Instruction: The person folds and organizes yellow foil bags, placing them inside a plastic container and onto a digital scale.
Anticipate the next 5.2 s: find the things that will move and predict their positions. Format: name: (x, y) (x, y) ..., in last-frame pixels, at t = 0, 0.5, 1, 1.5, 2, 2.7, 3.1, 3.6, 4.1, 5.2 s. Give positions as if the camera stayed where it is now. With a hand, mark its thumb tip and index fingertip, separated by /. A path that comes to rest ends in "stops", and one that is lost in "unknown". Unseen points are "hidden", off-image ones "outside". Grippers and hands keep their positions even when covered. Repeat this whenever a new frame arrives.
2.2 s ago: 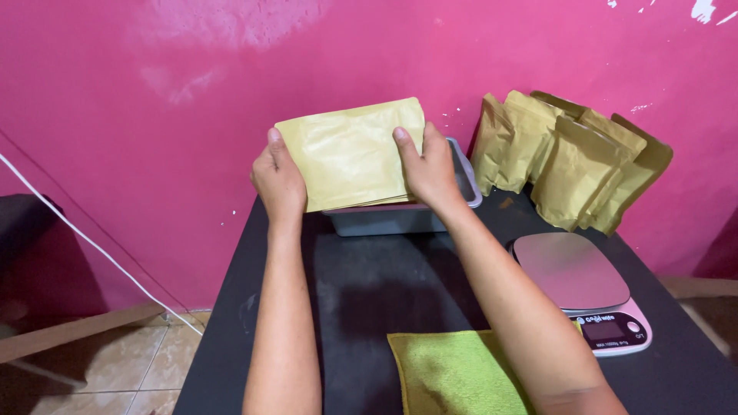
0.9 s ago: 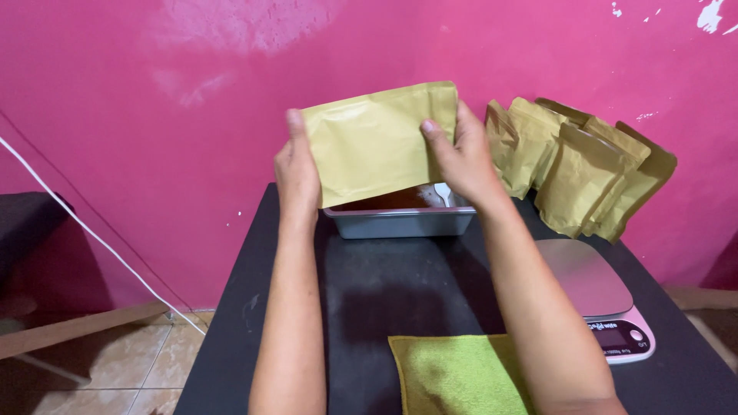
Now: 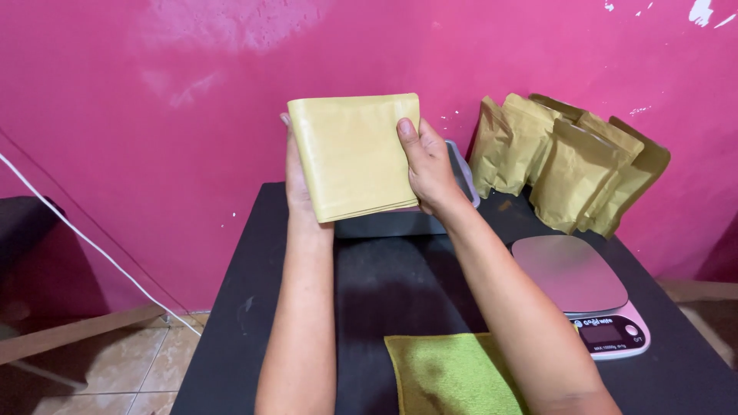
stack of flat empty yellow pouches: (355, 156) (355, 146) (481, 139) (610, 212) (629, 205) (644, 207) (651, 205) (589, 222) (562, 228) (524, 224)
green cloth: (455, 378) (455, 378) (455, 378) (512, 403) (519, 413) (473, 414) (428, 407) stops
pink digital scale: (579, 292) (579, 292) (579, 292) (579, 292) (579, 292) (579, 292) (579, 292) (579, 292) (571, 308) (531, 307)
left hand: (278, 114)/(303, 110) (260, 105)/(297, 116) (351, 123)/(359, 132) outside/(589, 385) outside/(663, 397) outside/(489, 377) outside/(441, 350) (531, 324)/(510, 305) (533, 292)/(498, 280) (513, 308)/(481, 271)
right hand: (405, 120)/(394, 122) (418, 112)/(410, 117) (549, 112)/(549, 108) (669, 220)/(690, 221) (698, 224)/(709, 219) (715, 222)/(717, 225) (728, 221)/(728, 222) (655, 225)/(643, 233) (627, 231)/(612, 243) (570, 253)/(566, 242)

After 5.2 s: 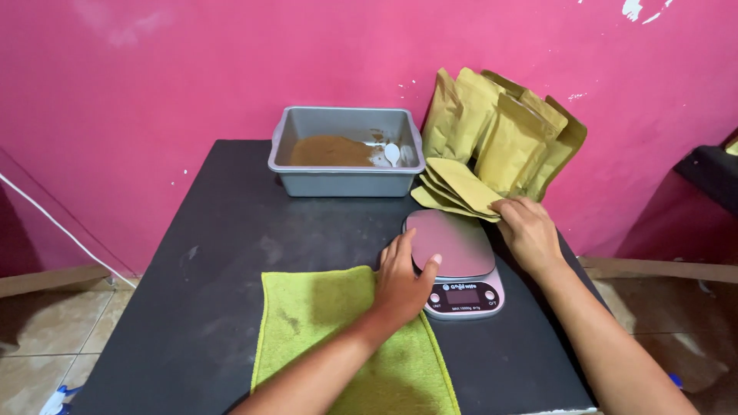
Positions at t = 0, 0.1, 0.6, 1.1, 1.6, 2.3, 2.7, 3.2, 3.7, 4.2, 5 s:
stack of flat empty yellow pouches: (459, 189) (458, 188) (457, 182) (471, 188) (528, 178) (547, 257) (532, 268) (533, 258) (529, 258) (544, 253) (548, 262)
left hand: (438, 261)/(414, 229) (438, 261)/(414, 229) (433, 255)/(406, 224) (436, 264)/(412, 223) (434, 262)/(415, 224) (448, 278)/(417, 227) (453, 282)/(422, 234) (448, 282)/(421, 234) (451, 282)/(423, 235) (456, 282)/(424, 236) (452, 270)/(422, 226)
right hand: (497, 217)/(493, 206) (498, 217)/(493, 207) (493, 215)/(491, 206) (500, 206)/(508, 204) (574, 192)/(577, 189) (592, 283)/(581, 294) (567, 303)/(604, 335) (499, 254)/(537, 236) (499, 269)/(534, 234) (507, 266)/(560, 235) (536, 147)/(561, 143)

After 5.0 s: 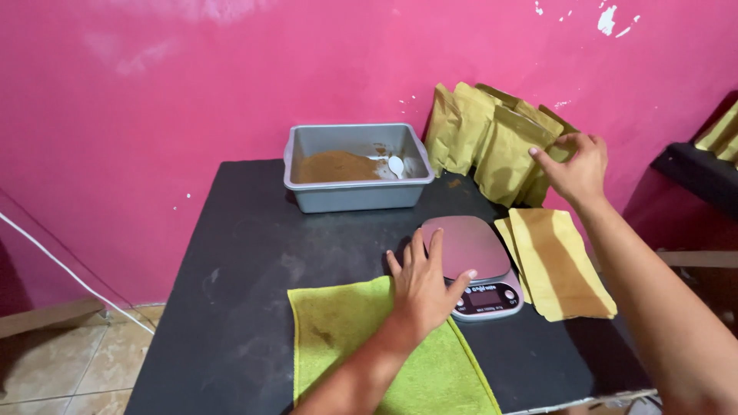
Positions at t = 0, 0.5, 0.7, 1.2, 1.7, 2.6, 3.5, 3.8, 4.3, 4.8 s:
bunch of filled yellow pouches: (521, 158) (501, 155) (507, 145) (432, 155) (254, 237) (270, 231) (238, 143) (259, 131) (235, 132) (235, 132)
left hand: (470, 273)/(437, 232) (472, 268)/(441, 225) (469, 263)/(438, 224) (359, 186)/(337, 164) (213, 190)/(206, 185) (250, 196)/(232, 184) (208, 126)/(204, 121) (233, 120)/(209, 106) (248, 167)/(210, 136) (443, 283)/(432, 260)
right hand: (536, 152)/(559, 148) (531, 136)/(537, 138) (554, 125)/(552, 117) (474, 116)/(482, 116) (269, 202)/(275, 197) (294, 194)/(283, 184) (398, 113)/(403, 82) (398, 123)/(403, 94) (414, 118)/(415, 98) (493, 117)/(497, 112)

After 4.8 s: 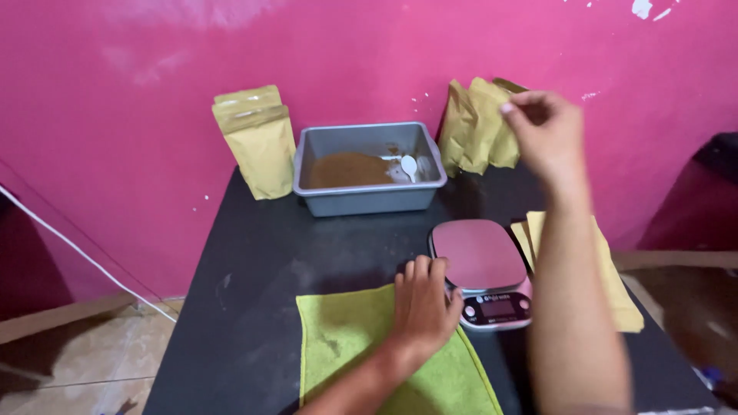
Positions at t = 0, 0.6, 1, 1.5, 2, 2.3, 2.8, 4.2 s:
stack of flat empty yellow pouches: (600, 274) (600, 274) (600, 274) (600, 274) (600, 274) (600, 274) (600, 274) (570, 253)
bunch of filled yellow pouches: (479, 127) (483, 125) (471, 124) (453, 125) (415, 35) (260, 140) (247, 193) (245, 154)
filled yellow stand-up pouch: hidden hidden hidden hidden hidden (242, 147) (236, 202) (238, 208)
left hand: (452, 288)/(441, 263) (447, 274)/(433, 252) (455, 283)/(439, 259) (462, 288)/(445, 269) (462, 286)/(444, 277) (450, 280)/(433, 273) (449, 288)/(439, 282) (440, 267)/(425, 265)
right hand: (506, 114)/(510, 109) (497, 121)/(521, 107) (494, 103)/(496, 102) (465, 111)/(477, 110) (465, 9)/outside (295, 95)/(294, 78) (260, 163)/(265, 156) (565, 258)/(568, 275)

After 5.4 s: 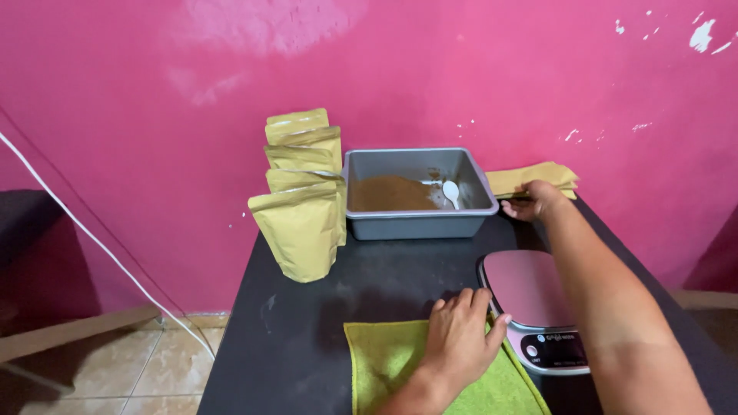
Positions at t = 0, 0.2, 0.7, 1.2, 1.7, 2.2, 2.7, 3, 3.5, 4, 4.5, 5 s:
gray plastic container of brown powder: (417, 193) (417, 193) (419, 193) (433, 194) (439, 187) stops
filled yellow stand-up pouch: (297, 234) (297, 234) (297, 234) (297, 234) (297, 234) (324, 225) (470, 246) (453, 252) (424, 264) (419, 240) stops
left hand: (504, 315)/(484, 309) (505, 314)/(486, 303) (505, 313)/(491, 298) (504, 311)/(488, 296) (491, 306)/(477, 285) (472, 311)/(464, 300) (534, 355)/(522, 353) (571, 395)/(548, 377) (559, 372)/(518, 361) (508, 297)/(499, 298) (512, 294)/(500, 296) (498, 295)/(492, 303)
right hand: (522, 189)/(516, 190) (538, 185)/(527, 194) (482, 186)/(494, 209) (503, 193)/(506, 203) (372, 194)/(375, 169) (347, 203)/(350, 198) (500, 201)/(498, 194) (458, 214)/(463, 207) (423, 233)/(425, 224) (495, 207)/(485, 210) outside outside

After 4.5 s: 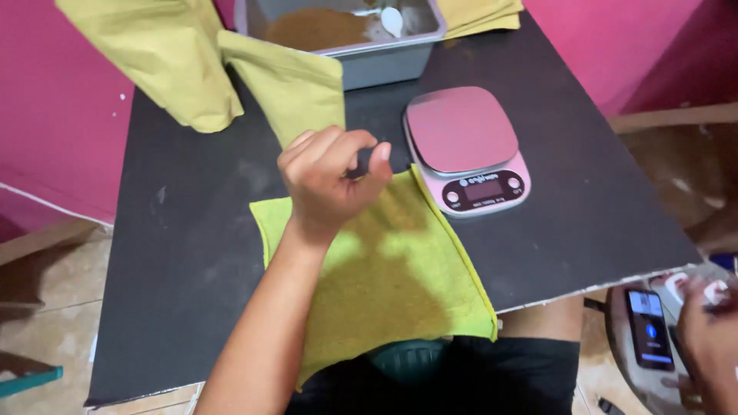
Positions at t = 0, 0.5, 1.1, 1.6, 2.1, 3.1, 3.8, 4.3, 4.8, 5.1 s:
filled yellow stand-up pouch: (294, 92) (294, 92) (294, 92) (294, 92) (294, 92) (294, 92) (294, 92) (294, 92) (297, 110) (296, 115)
left hand: (385, 145)/(374, 151) (370, 150)/(365, 161) (375, 154)/(367, 163) (374, 154)/(368, 163) (377, 153)/(371, 163) (373, 151)/(369, 158) (372, 146)/(368, 152) (344, 128)/(342, 137) (306, 119)/(310, 118) (301, 118)/(307, 114)
right hand: (696, 285)/(711, 286) (630, 329)/(686, 322) (634, 322)/(672, 313) (634, 322)/(672, 308) (632, 321)/(669, 305) (635, 320)/(680, 308) (633, 325)/(679, 313) (644, 296)/(639, 297) (311, 113)/(320, 65) (308, 81)/(309, 75)

